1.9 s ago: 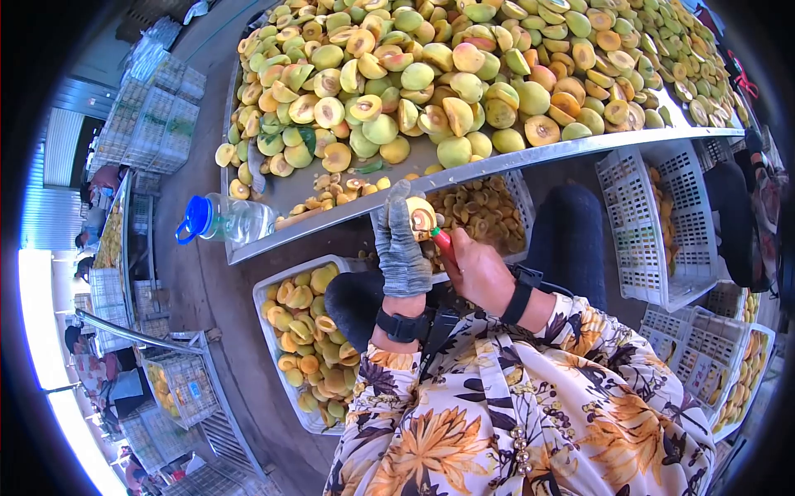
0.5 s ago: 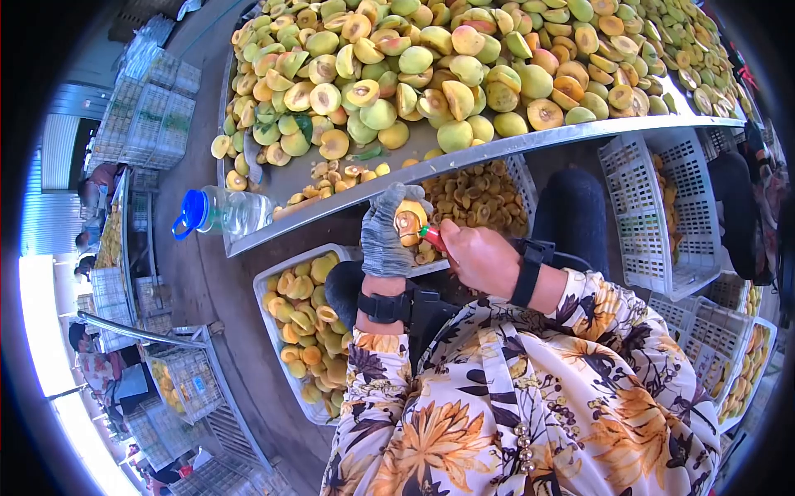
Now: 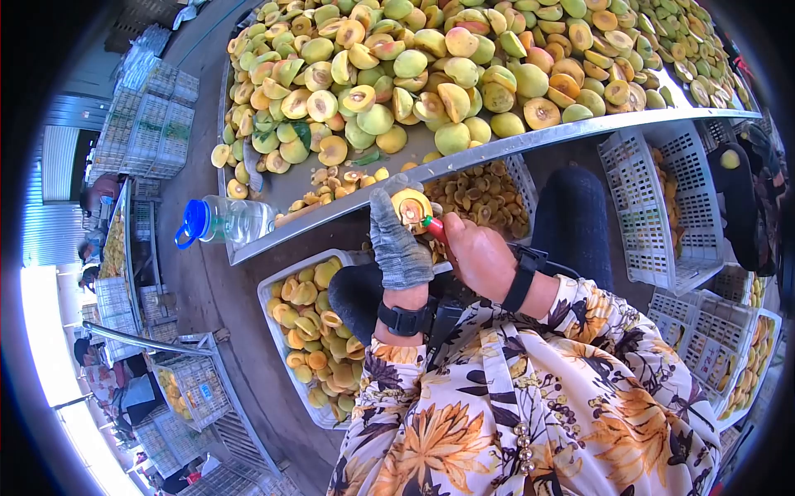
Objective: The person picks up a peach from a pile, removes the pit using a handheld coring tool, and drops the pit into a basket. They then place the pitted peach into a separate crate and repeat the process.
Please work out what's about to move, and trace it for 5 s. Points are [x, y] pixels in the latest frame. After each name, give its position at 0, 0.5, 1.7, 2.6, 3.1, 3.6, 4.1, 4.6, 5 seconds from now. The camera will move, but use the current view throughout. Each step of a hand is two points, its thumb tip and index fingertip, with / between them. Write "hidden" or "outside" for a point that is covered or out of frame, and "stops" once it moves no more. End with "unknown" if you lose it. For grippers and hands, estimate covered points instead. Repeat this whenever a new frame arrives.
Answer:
red-handled coring tool: [434, 226] [430, 240] [440, 202] [422, 220] [427, 245] [444, 233] [445, 246] [434, 254] [430, 255]
orange-yellow peach half: [411, 210] [409, 228] [409, 215] [416, 239] [406, 222] [418, 223] [420, 231] stops
left hand: [377, 196]/[404, 185] [387, 199]/[403, 199] [355, 198]/[400, 187] [381, 203]/[418, 201] [373, 199]/[407, 197] [385, 198]/[406, 193] [402, 193]/[430, 205] [396, 200]/[416, 206] [394, 200]/[419, 206]
right hand: [456, 245]/[455, 233] [456, 256]/[454, 243] [446, 224]/[455, 210] [424, 237]/[420, 213] [435, 265]/[424, 247] [451, 251]/[457, 239] [454, 264]/[457, 252] [450, 271]/[450, 260] [436, 291]/[435, 291]

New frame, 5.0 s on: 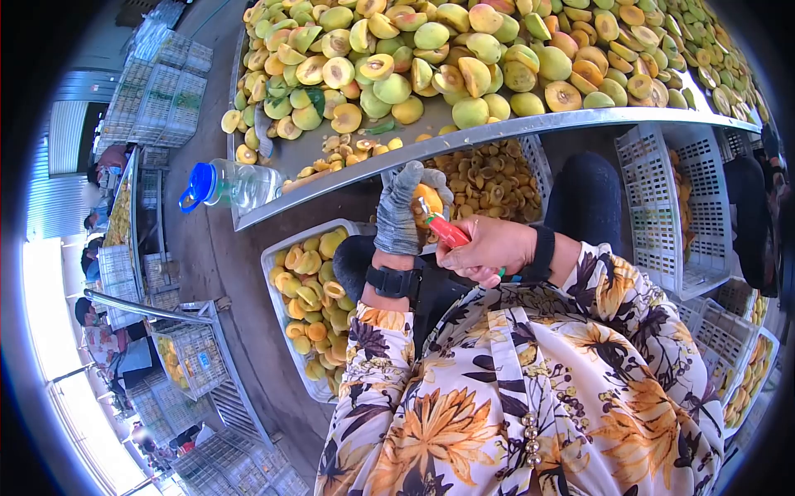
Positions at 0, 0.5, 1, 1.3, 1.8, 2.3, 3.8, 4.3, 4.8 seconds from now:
red-handled coring tool: [441, 227] [458, 190] [464, 211] [489, 212] [457, 175] [437, 215] [451, 184] [457, 218] [510, 185]
orange-yellow peach half: [426, 203] [390, 197] hidden hidden hidden hidden hidden hidden hidden
yellow peach half: [345, 118] [345, 118] [345, 118] [348, 114] [360, 150] [404, 202] [391, 210] hidden hidden
left hand: [407, 168]/[432, 177] [347, 179]/[389, 172] [298, 256]/[289, 255] [352, 123]/[335, 110] [365, 143]/[351, 124] [387, 187]/[392, 173] [352, 188]/[385, 184] [317, 215]/[303, 205] [398, 78]/[374, 48]
right hand: [444, 265]/[443, 265] [458, 219]/[453, 211] [476, 225]/[480, 216] [495, 220]/[497, 212] [451, 189]/[451, 168] [446, 230]/[451, 217] [444, 221]/[434, 220] [465, 231]/[472, 224] [503, 203]/[511, 190]

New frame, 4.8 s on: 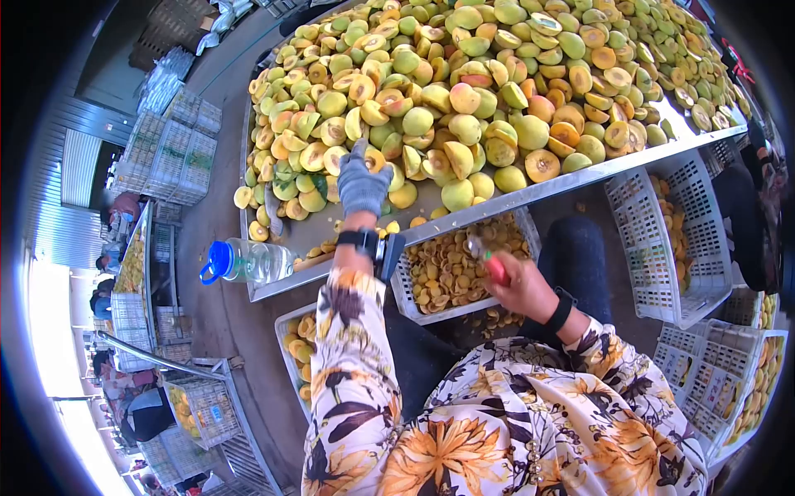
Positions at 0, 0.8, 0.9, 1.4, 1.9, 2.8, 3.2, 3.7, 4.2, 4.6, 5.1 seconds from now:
red-handled coring tool: [492, 264] [441, 273] [445, 278] [449, 294] [437, 304] [429, 305] stops
yellow-green peach half: [371, 159] [410, 268] [413, 268] [432, 273] [422, 288] [413, 286] [413, 285] [415, 287] [411, 287] [412, 286] [415, 292]
left hand: [389, 169]/[367, 140] [375, 254]/[396, 243] [381, 255]/[403, 240] [409, 255]/[423, 249] [407, 257]/[425, 264] [397, 251]/[418, 265] [399, 256]/[416, 266] [403, 258]/[421, 272] [389, 255]/[416, 267] [382, 262]/[414, 264] [399, 256]/[420, 272]
right hand: [486, 281]/[493, 268] [437, 289]/[448, 270] [442, 296]/[452, 281] [452, 311]/[458, 300] [449, 320]/[444, 304] [441, 323]/[439, 310] [436, 330]/[433, 321] [435, 331]/[434, 321] [433, 317]/[431, 310] [426, 338]/[427, 330] [439, 335]/[437, 331]

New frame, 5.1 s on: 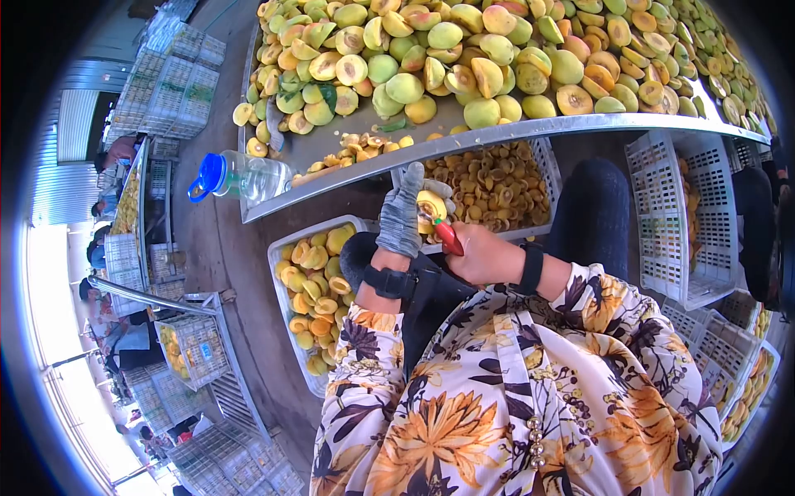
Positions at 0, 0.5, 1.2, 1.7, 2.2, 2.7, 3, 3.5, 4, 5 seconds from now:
red-handled coring tool: [445, 232] [465, 196] [450, 208] [456, 215] [458, 221] [450, 278] [468, 190] [443, 196] [442, 216] [445, 237]
yellow-green peach half: [430, 210] [411, 207] [416, 194] [436, 192] [443, 200] [423, 199] [441, 216] [411, 190] [418, 200] [434, 213]
left hand: [416, 166]/[438, 186] [371, 166]/[425, 173] [376, 175]/[411, 171] [394, 172]/[432, 166] [414, 168]/[438, 169] [404, 170]/[437, 182] [409, 164]/[459, 177] [381, 171]/[408, 162] [401, 182]/[416, 174] [430, 176]/[441, 186]
right hand: [452, 261]/[451, 256] [451, 217]/[460, 191] [449, 227]/[456, 205] [461, 232]/[471, 221] [475, 239]/[476, 228] [469, 286]/[453, 273] [454, 223]/[464, 190] [432, 212]/[446, 208] [456, 234]/[461, 219] [451, 271]/[451, 265]

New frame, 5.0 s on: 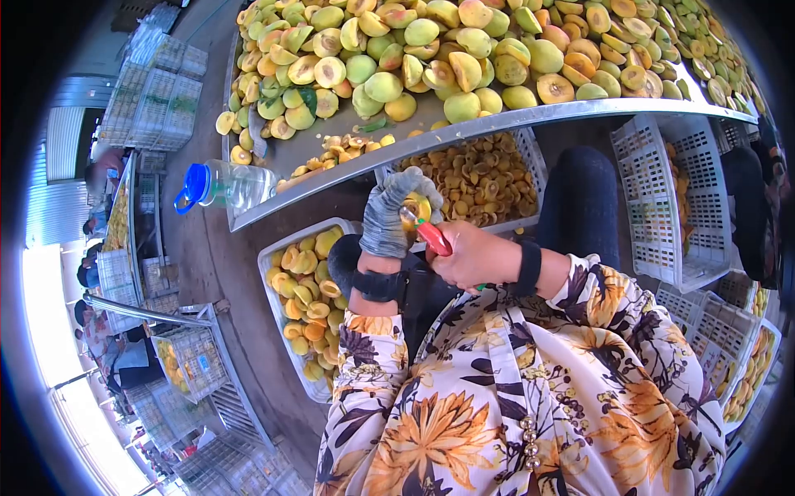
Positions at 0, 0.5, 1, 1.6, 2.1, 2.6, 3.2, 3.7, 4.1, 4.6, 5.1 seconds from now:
red-handled coring tool: [429, 233] [423, 225] [431, 233] [442, 182] [492, 148] [503, 151] [534, 165] [492, 140] [476, 141] [455, 175] [435, 256]
yellow-green peach half: [416, 210] [409, 201] [403, 203] [417, 195] [406, 203] [319, 344] hidden hidden hidden hidden hidden
green-skinned peach half: hidden hidden hidden hidden hidden hidden [388, 74] [397, 128] [447, 157] [443, 189] [442, 198]
peach pit with flesh: hidden hidden [400, 202] [424, 203] [462, 155] hidden hidden hidden hidden hidden hidden
left hand: [409, 172]/[422, 182] [391, 166]/[411, 179] [375, 169]/[402, 177] [385, 172]/[415, 170] [356, 177]/[407, 174] [306, 331]/[313, 327] [392, 107]/[393, 73] [351, 115]/[393, 123] [391, 145]/[429, 141] [411, 180]/[419, 164] [412, 183]/[416, 171]
right hand: [437, 267]/[437, 261] [425, 261]/[420, 260] [440, 279]/[426, 275] [422, 207]/[436, 187] [454, 170]/[466, 156] [494, 168]/[502, 157] [525, 182]/[529, 168] [474, 162]/[486, 133] [448, 168]/[451, 152] [441, 196]/[456, 174] [432, 262]/[438, 248]

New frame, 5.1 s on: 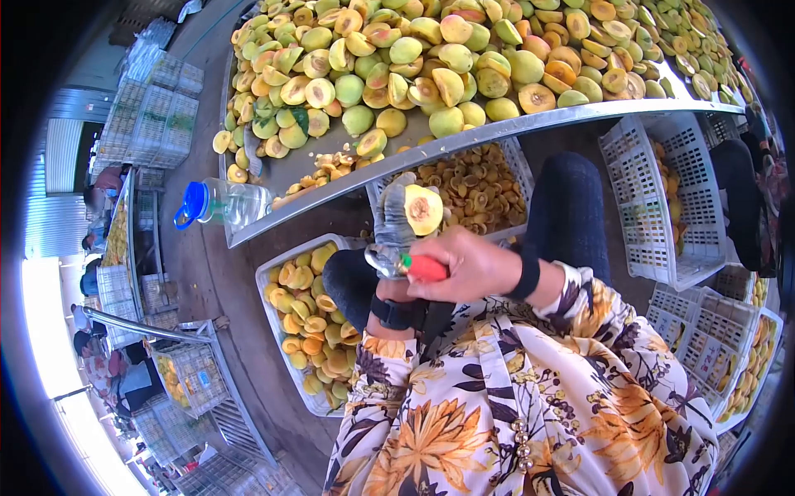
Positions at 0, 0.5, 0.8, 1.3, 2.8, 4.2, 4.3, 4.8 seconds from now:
red-handled coring tool: [420, 265] [442, 218] [442, 222] [442, 224] [462, 219] [428, 196] [436, 204] [434, 229]
green-skinned peach half: [422, 210] [415, 206] [421, 206] [423, 204] [318, 333] hidden hidden hidden
yellow-green peach half: [371, 143] [371, 143] [371, 143] [371, 143] [371, 143] [401, 200] [396, 203] [409, 209]
left hand: [397, 198]/[401, 185] [389, 189]/[394, 174] [399, 187]/[403, 173] [410, 183]/[411, 171] [307, 316]/[307, 312] [361, 183]/[394, 172] [352, 183]/[384, 177] [371, 178]/[410, 187]
right hand: [417, 271]/[423, 258] [443, 238]/[454, 227] [450, 240]/[455, 226] [450, 250]/[449, 236] [463, 234]/[475, 227] [418, 214]/[433, 195] [430, 222]/[444, 205] [445, 248]/[449, 237]

